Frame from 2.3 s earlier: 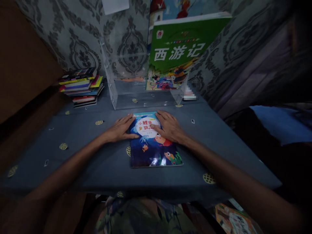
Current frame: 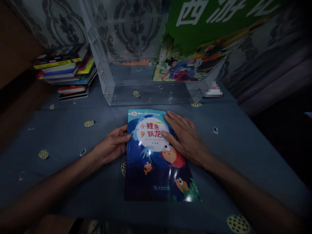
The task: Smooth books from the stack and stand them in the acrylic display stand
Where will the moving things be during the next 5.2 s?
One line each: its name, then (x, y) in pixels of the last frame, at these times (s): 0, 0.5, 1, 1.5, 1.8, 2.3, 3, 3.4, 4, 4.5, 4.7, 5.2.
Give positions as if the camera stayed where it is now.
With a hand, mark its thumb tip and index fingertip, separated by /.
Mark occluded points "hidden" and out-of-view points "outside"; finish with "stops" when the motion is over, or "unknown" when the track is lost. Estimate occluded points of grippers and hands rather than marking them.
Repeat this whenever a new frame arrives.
blue picture book with orange carp cover: (157, 153) (156, 152) (158, 152) (161, 154) (160, 154) (160, 154) (154, 141) (141, 127) (148, 141) (157, 147) (155, 145) (185, 123)
left hand: (137, 136)/(141, 126) (136, 136)/(141, 124) (135, 138)/(141, 122) (136, 140)/(143, 124) (136, 139)/(143, 125) (137, 143)/(144, 129) (129, 134)/(135, 120) (117, 122)/(120, 108) (120, 128)/(126, 111) (124, 129)/(130, 117) (124, 129)/(130, 122) (160, 104)/(156, 102)
right hand: (162, 133)/(160, 116) (163, 131)/(160, 115) (175, 119)/(177, 102) (188, 107)/(171, 109) (185, 110)/(170, 110) (184, 112)/(168, 111) (175, 121)/(167, 123) (175, 173)/(159, 150) (179, 142)/(157, 128) (191, 135)/(171, 129) (197, 140)/(175, 137) (235, 122)/(204, 122)

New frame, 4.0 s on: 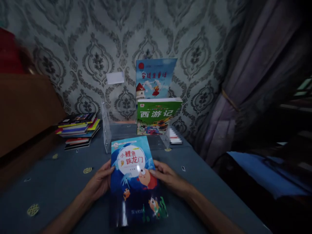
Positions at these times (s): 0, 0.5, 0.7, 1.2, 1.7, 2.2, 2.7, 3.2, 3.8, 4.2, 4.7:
blue picture book with orange carp cover: (135, 177) (139, 177) (138, 175) (150, 159) (167, 106) (163, 107) (161, 110) (156, 112) (155, 117) stops
left hand: (116, 167)/(121, 155) (120, 165)/(123, 158) (120, 165)/(124, 161) (137, 150)/(137, 149) (151, 107)/(148, 104) (148, 108)/(146, 106) (146, 112)/(146, 110) (143, 111)/(142, 113) (139, 116)/(136, 114) stops
right hand: (149, 171)/(140, 165) (153, 165)/(147, 165) (155, 167)/(149, 169) (167, 157)/(161, 159) (183, 110)/(175, 109) (175, 111)/(170, 108) (173, 113)/(169, 112) (168, 113)/(168, 115) (168, 118)/(168, 119) (168, 117)/(167, 115) (168, 119)/(166, 117)

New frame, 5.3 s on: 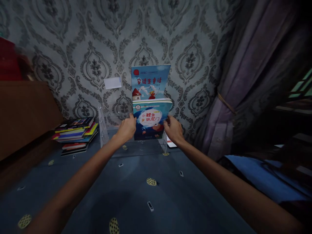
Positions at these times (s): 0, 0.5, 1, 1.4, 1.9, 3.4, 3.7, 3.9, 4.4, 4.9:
small black book with colorful pictures and barcode: (75, 124) (75, 124) (75, 124) (75, 124) (75, 124) (74, 124) (74, 125) (74, 130) (67, 179) (76, 182)
left hand: (135, 119)/(133, 119) (135, 120)/(133, 119) (137, 117)/(130, 106) (137, 115)/(129, 102) (133, 119)/(133, 113) (87, 127)/(85, 125) (82, 130)/(82, 128) (72, 138)/(79, 134) (47, 203)/(68, 186) (77, 175)/(75, 165)
right hand: (164, 121)/(163, 117) (164, 121)/(162, 117) (164, 123)/(165, 113) (164, 124)/(163, 113) (164, 130)/(162, 121) unknown

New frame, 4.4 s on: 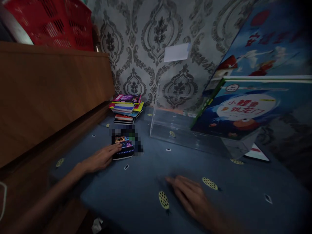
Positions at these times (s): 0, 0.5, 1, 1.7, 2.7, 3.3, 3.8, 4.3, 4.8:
small black book with colorful pictures and barcode: (123, 144) (126, 148) (159, 176) (180, 183) (177, 173) stops
left hand: (110, 155)/(123, 149) (127, 143)/(125, 134) (160, 168)/(157, 151) (162, 157)/(167, 150) (163, 150)/(167, 147) (180, 163)/(196, 165) (182, 187)/(208, 201) (182, 203)/(212, 220) (159, 146)/(165, 146)
right hand: (176, 186)/(162, 178) (178, 176)/(167, 172) (183, 172)/(173, 165) (166, 166)/(162, 154) (192, 159)/(183, 149) (201, 155)/(192, 145) (200, 155)/(192, 146) (196, 159)/(187, 150) (189, 163)/(180, 157)

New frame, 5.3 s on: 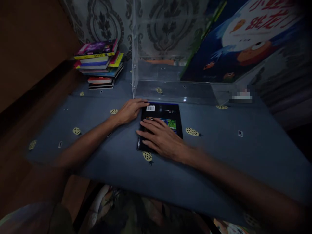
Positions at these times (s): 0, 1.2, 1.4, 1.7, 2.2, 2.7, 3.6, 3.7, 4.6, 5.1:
small black book with colorful pictures and barcode: (161, 127) (147, 127) (153, 128) (151, 131) (153, 130) (154, 129) (155, 129) (153, 128) (157, 123) (156, 122)
left hand: (139, 107)/(150, 104) (161, 112)/(159, 107) (171, 122)/(166, 114) (179, 133)/(170, 123) (178, 129)/(169, 128) (177, 127)/(169, 129) (153, 120)/(155, 114) (151, 120)/(152, 114) (158, 150)/(164, 138) (159, 147)/(162, 139)
right hand: (143, 140)/(136, 133) (112, 158)/(110, 151) (146, 160)/(146, 166) (216, 104)/(198, 110) (213, 109)/(197, 107) (216, 110)/(199, 106) (188, 125)/(181, 123) (184, 124)/(179, 120) (174, 114)/(169, 105) (181, 131)/(169, 125)

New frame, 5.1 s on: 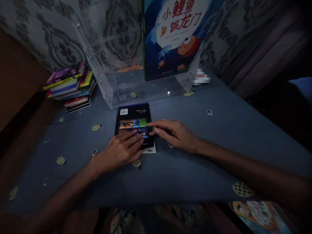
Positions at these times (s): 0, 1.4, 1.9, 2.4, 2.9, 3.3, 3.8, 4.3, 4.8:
small black book with colorful pictures and barcode: (134, 127) (135, 129) (135, 129) (134, 129) (132, 137) (128, 130) (131, 132) stops
left hand: (142, 149)/(144, 141) (123, 130)/(124, 127) (121, 130)/(124, 128) (123, 130)/(124, 129) (129, 129)/(131, 125) (148, 143)/(142, 130) (148, 140)/(143, 137) (149, 140)/(143, 138) (149, 134)/(149, 126)
right hand: (154, 129)/(144, 126) (144, 155)/(137, 151) (127, 174)/(118, 169) (160, 160)/(147, 159) (143, 169)/(133, 161) (153, 134)/(145, 133) (166, 110)/(158, 110) (164, 115)/(160, 124) (162, 122)/(160, 129)

